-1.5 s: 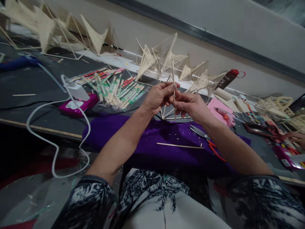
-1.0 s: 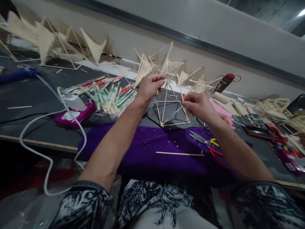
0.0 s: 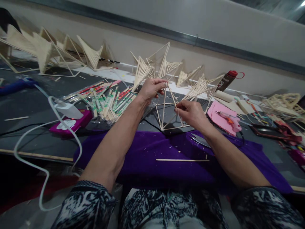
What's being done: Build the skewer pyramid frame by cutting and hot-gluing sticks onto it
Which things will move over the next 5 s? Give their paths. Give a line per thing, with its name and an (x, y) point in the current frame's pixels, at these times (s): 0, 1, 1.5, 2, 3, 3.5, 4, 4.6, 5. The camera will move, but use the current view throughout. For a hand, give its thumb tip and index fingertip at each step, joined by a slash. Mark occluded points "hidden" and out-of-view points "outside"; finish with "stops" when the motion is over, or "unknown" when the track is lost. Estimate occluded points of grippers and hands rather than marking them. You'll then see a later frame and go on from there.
thin wooden skewer: (175, 104) (174, 105) (174, 105) (173, 106) (170, 106) (169, 104) (168, 106) stops
left hand: (167, 85)/(169, 84) (168, 86)/(169, 84) (167, 86)/(169, 84) (168, 86)/(170, 83) (170, 102)/(168, 104) (172, 105)/(169, 105) (170, 104)/(168, 105) stops
right hand: (177, 110)/(176, 111) (178, 110)/(175, 112) (178, 110)/(175, 111) (176, 110)/(175, 110) (173, 110)/(173, 111) (171, 107)/(174, 109) (174, 125)/(173, 128) (168, 129)/(166, 127) (167, 127)/(166, 128)

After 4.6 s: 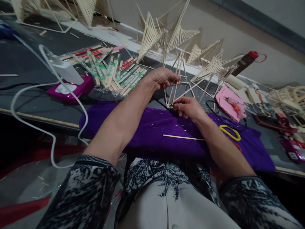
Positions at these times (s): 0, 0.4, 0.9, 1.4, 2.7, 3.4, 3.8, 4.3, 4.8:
right hand: (174, 107)/(173, 104) (173, 105)/(173, 106) (171, 104)/(170, 106) (171, 104)/(170, 106) (172, 103)/(172, 105) (187, 57)/(183, 64) (182, 53)/(180, 61) (188, 53)/(184, 57) (192, 59)/(188, 63)

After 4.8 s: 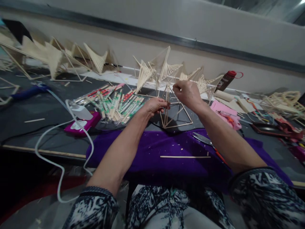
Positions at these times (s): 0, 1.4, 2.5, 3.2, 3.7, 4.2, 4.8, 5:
left hand: (171, 104)/(169, 106) (165, 79)/(166, 78) (170, 83)/(170, 83) (171, 83)/(170, 84) (170, 82)/(170, 82) (165, 108)/(163, 105) (169, 122)/(169, 118) (168, 123)/(168, 119)
right hand: (177, 88)/(175, 91) (192, 96)/(187, 97) (192, 97)/(188, 99) (189, 100)/(185, 101) (183, 126)/(180, 128) (176, 125)/(174, 126) (168, 126)/(168, 124) (167, 125)/(168, 125)

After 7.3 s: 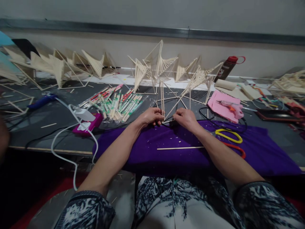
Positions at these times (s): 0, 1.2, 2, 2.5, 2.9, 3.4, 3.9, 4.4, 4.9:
left hand: (166, 119)/(166, 115) (160, 78)/(160, 77) (159, 89)/(161, 83) (161, 81)/(160, 80) (161, 81)/(159, 80) (161, 81)/(159, 80) (160, 80)/(159, 79) (159, 91)/(157, 90) (160, 92)/(157, 92)
right hand: (174, 115)/(175, 118) (185, 100)/(183, 105) (165, 84)/(162, 82) (162, 81)/(162, 82) (161, 81)/(162, 82) (161, 81)/(163, 82) (163, 78)/(165, 80) (175, 88)/(178, 89) (173, 93)/(169, 91)

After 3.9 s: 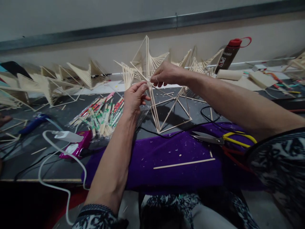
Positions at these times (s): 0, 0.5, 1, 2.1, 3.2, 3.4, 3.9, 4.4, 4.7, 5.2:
left hand: (148, 85)/(148, 84) (150, 97)/(148, 96) (151, 98)/(148, 99) (158, 104)/(157, 98) (156, 107)/(157, 107) (156, 108)/(157, 108) (147, 94)/(148, 87) (152, 88)/(153, 85) (153, 86)/(153, 85) (153, 86)/(153, 86)
right hand: (151, 82)/(154, 84) (169, 91)/(172, 91) (166, 98)/(161, 96) (196, 52)/(185, 54) (225, 7)/outside outside (193, 68)/(188, 67) (164, 86)/(161, 88) (159, 88)/(158, 90) (157, 88)/(159, 91)

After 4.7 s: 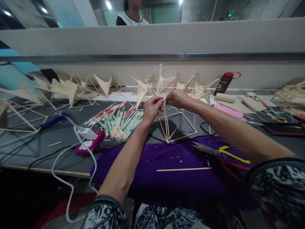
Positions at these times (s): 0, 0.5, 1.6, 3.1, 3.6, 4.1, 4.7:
left hand: (164, 100)/(164, 99) (164, 100)/(163, 100) (164, 98)/(164, 98) (170, 133)/(171, 130) (179, 133)/(179, 128) (173, 131)/(174, 128) (166, 128)/(165, 123)
right hand: (168, 102)/(167, 104) (167, 102)/(167, 104) (175, 96)/(176, 97) (202, 158)/(202, 161) (197, 132)/(194, 130) (186, 135)/(186, 136) (294, 150)/(292, 158)

